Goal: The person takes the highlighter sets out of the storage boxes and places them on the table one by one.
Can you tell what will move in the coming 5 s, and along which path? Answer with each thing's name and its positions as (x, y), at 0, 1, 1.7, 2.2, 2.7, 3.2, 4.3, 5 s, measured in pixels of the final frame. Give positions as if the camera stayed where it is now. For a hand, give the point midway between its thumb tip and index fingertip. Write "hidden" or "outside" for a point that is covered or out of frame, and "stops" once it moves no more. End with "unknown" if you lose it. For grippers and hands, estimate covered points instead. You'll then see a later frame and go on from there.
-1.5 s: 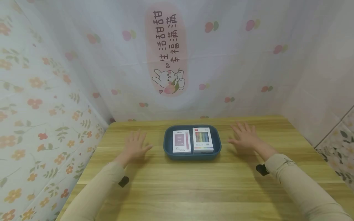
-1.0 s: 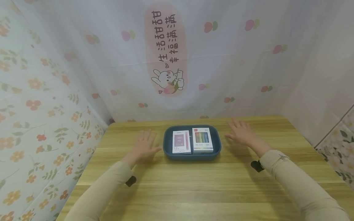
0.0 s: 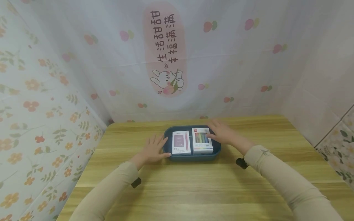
white box of multicolored highlighters: (202, 141) (202, 141) (202, 141) (203, 140) (203, 140) (203, 140) (204, 138) (213, 134)
right hand: (208, 129) (197, 137) (194, 137) (195, 138) (196, 137) (196, 137) (197, 135) (206, 129)

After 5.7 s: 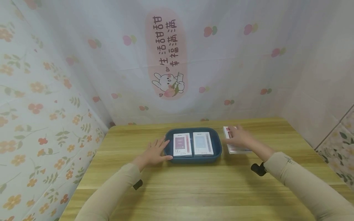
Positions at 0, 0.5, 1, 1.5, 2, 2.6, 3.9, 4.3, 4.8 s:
white box of multicolored highlighters: (237, 139) (245, 150) (244, 167) (241, 173) (241, 175) (238, 179) (233, 180) stops
right hand: (228, 133) (238, 144) (237, 160) (234, 169) (233, 169) (228, 173) (224, 175) stops

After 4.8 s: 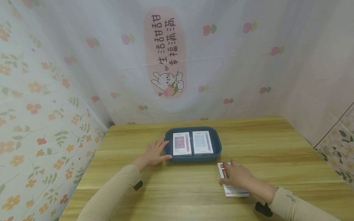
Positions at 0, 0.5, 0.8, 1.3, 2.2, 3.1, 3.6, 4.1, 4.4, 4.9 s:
right hand: (224, 174) (226, 169) (228, 164) (227, 150) (212, 139) (200, 138) (197, 139) stops

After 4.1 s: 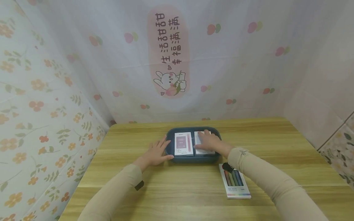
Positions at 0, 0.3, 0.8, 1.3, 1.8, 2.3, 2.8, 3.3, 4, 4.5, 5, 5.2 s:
white highlighter box with light blue panel: (205, 143) (205, 143) (205, 143) (205, 143) (205, 143) (205, 143) (206, 142) (206, 142) (207, 143) (207, 150) (211, 161) (212, 166)
right hand: (198, 140) (197, 140) (197, 140) (197, 139) (197, 139) (197, 139) (199, 138) (198, 136) (199, 137) (201, 145) (205, 156) (206, 162)

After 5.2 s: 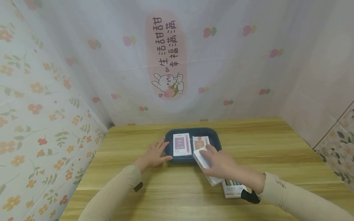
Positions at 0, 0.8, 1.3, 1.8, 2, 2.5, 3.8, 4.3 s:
white highlighter box with light blue panel: (210, 166) (211, 187) (209, 189) (207, 187) (207, 187) (207, 188) (214, 182) (215, 182)
right hand: (204, 162) (203, 184) (202, 187) (200, 185) (199, 188) (198, 195) (203, 185) (206, 182)

